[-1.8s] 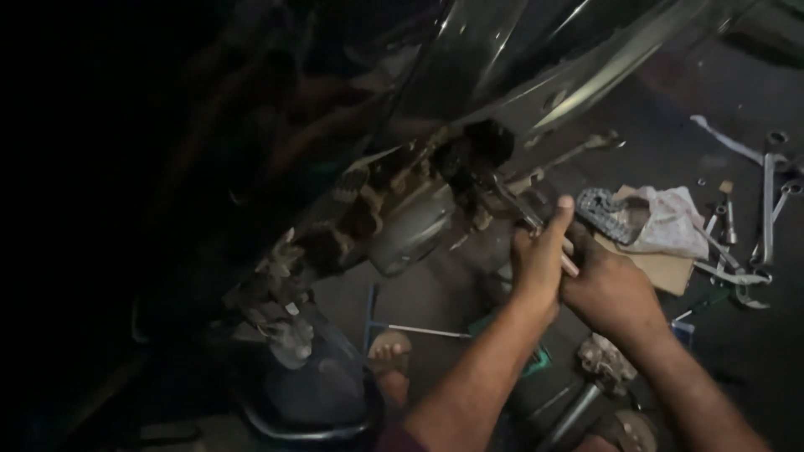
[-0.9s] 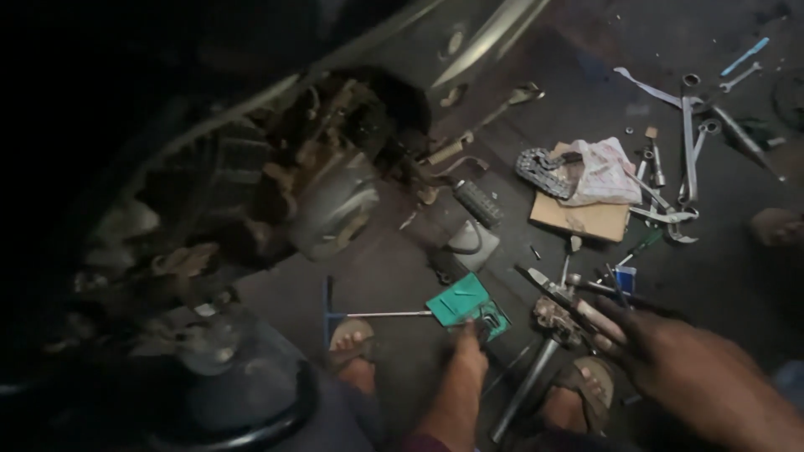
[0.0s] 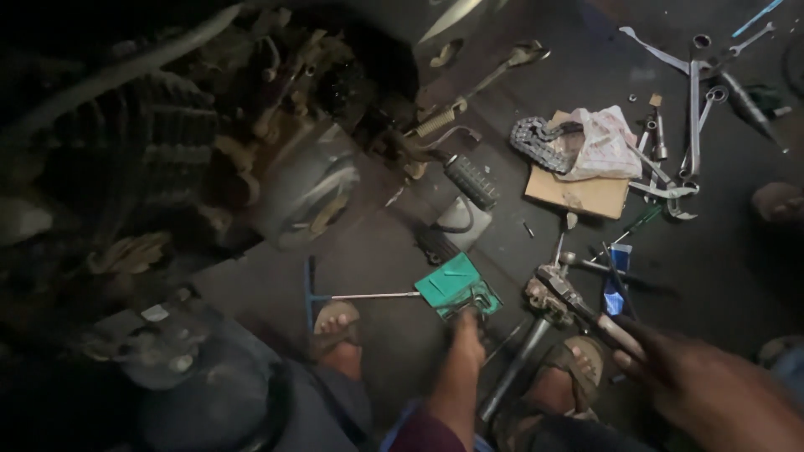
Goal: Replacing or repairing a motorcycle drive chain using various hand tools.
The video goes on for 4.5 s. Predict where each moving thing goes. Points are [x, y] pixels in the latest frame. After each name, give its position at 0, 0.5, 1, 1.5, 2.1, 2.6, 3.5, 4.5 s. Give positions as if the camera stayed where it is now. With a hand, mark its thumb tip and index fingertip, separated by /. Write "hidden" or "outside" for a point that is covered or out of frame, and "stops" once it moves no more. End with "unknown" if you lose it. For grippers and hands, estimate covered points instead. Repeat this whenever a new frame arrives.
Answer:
pliers with pale pink handles: [588, 313] [485, 378] [469, 374] stops
left hand: [470, 311]/[479, 309] [458, 319]/[450, 318] [450, 330]/[447, 333] [458, 332]/[445, 341] [462, 328]/[444, 343] [441, 337]/[451, 340] [462, 331]/[446, 344] [456, 335]/[436, 336]
right hand: [624, 366]/[620, 329] [504, 396]/[511, 388] [490, 319]/[499, 312] [488, 315]/[501, 319] [485, 319]/[504, 329] [465, 335]/[472, 329] [480, 315]/[492, 321] [488, 325]/[495, 323]

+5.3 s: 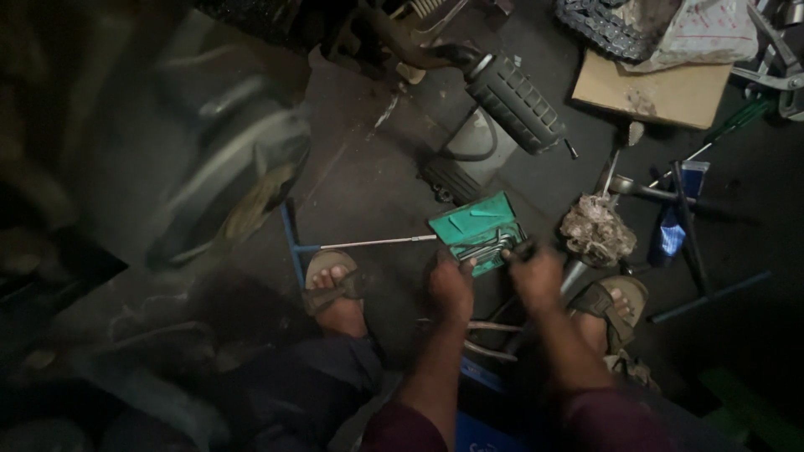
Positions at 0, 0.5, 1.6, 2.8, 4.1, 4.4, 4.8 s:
green hex key case: [479, 232] [475, 231] [477, 235] [489, 248] [544, 255] [436, 358] [418, 345]
left hand: [473, 261]/[455, 263] [476, 261]/[458, 271] [476, 255]/[463, 265] [448, 266]/[446, 272] [522, 267]/[494, 236] [430, 366]/[405, 317] [415, 330]/[406, 304]
right hand: [502, 254]/[518, 253] [506, 257]/[528, 238] [514, 246]/[510, 229] [530, 221]/[532, 220] [603, 268]/[610, 235] [644, 309]/[629, 284] outside

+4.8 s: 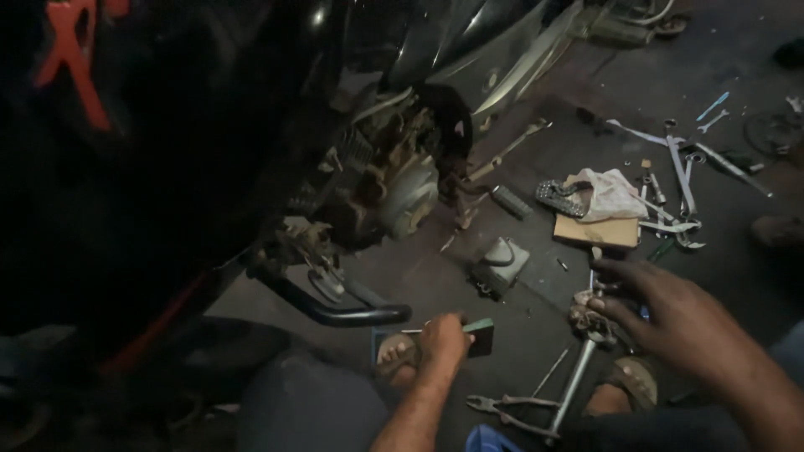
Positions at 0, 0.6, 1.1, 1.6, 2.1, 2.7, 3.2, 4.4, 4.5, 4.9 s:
green hex key case: [476, 336] [461, 352] [452, 363] [448, 371] hidden hidden hidden hidden hidden hidden
T-handle socket wrench with dark handle: [657, 311] [657, 311] [657, 311] [657, 311] [660, 319] [610, 312] [571, 225] [535, 203] [531, 200] [528, 208]
left hand: [472, 336]/[463, 322] [466, 354]/[464, 353] [502, 360]/[495, 360] [494, 348]/[486, 353] [515, 352]/[502, 354] [560, 305]/[537, 284] [517, 173]/[519, 183] [526, 192]/[507, 181] [525, 189]/[501, 186] [536, 197]/[529, 197]
right hand: [590, 307]/[598, 262] [602, 296]/[605, 252] [669, 274]/[688, 244] [693, 344]/[696, 285] [688, 352]/[693, 348] [641, 341]/[644, 324] [612, 233]/[598, 223] [585, 225]/[564, 207] [579, 230]/[551, 207] [579, 257]/[615, 213]

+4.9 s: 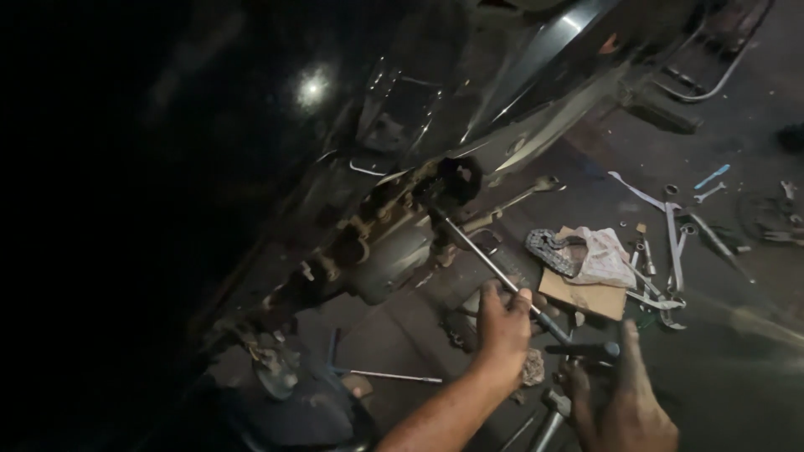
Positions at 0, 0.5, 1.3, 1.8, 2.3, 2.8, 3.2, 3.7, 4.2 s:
T-handle socket wrench with dark handle: [515, 289] [517, 292] [501, 299] [495, 283] [519, 296] [509, 288] [513, 296] [519, 298] [525, 302]
left hand: [529, 290]/[521, 285] [527, 283]/[519, 279] [496, 275]/[495, 275] [513, 282]/[512, 284] [522, 281]/[513, 280] [522, 283]/[517, 281] [522, 286]/[519, 285] [523, 283]/[520, 280] [523, 278]/[516, 272]
right hand: [566, 368]/[612, 327] [571, 369]/[614, 355] [560, 369]/[553, 384] [544, 351]/[530, 377] [579, 353]/[575, 385] [589, 382]/[582, 400] [584, 356]/[573, 373] [607, 351]/[579, 380] [619, 373]/[642, 337]

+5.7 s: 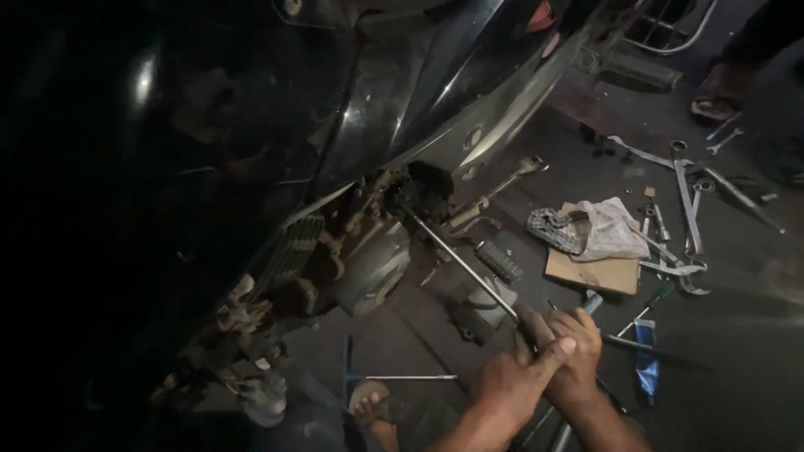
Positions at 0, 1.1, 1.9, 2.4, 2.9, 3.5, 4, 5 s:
T-handle socket wrench with dark handle: [490, 291] [502, 298] [520, 398] [474, 416] outside stops
left hand: [568, 343]/[524, 328] [576, 345]/[545, 372] [538, 337]/[496, 316] [442, 355]/[411, 316] [310, 405]/[294, 369] [320, 391]/[290, 412] [313, 398]/[277, 436] [290, 368]/[272, 391]
right hand: [521, 337]/[522, 308] [518, 343]/[525, 313] [535, 422]/[542, 404] outside/[496, 446] outside outside/[358, 420] outside/[350, 437] [541, 382]/[543, 382]

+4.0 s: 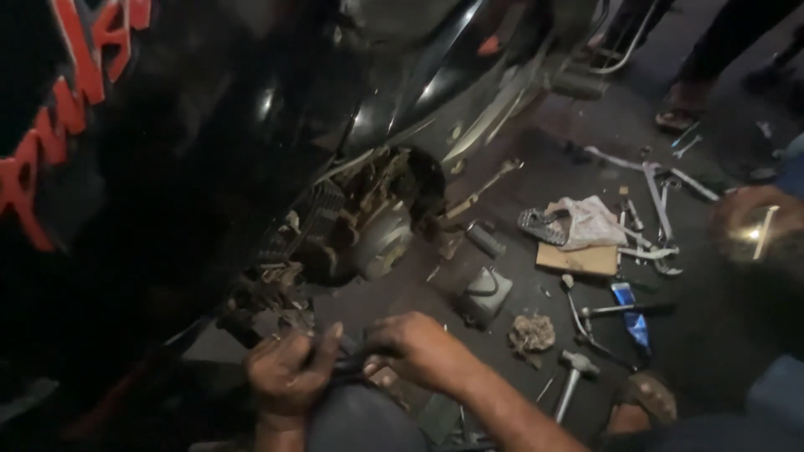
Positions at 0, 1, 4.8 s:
pliers with pale pink handles: [499, 406] [499, 406] [574, 203]
motorcycle drive chain: [541, 226] [541, 226] [615, 172]
left hand: [332, 318]/[307, 344] [313, 311]/[300, 331] [490, 273]/[478, 257]
right hand: [375, 366]/[362, 353] [540, 360]/[542, 360] [632, 200]/[628, 178]

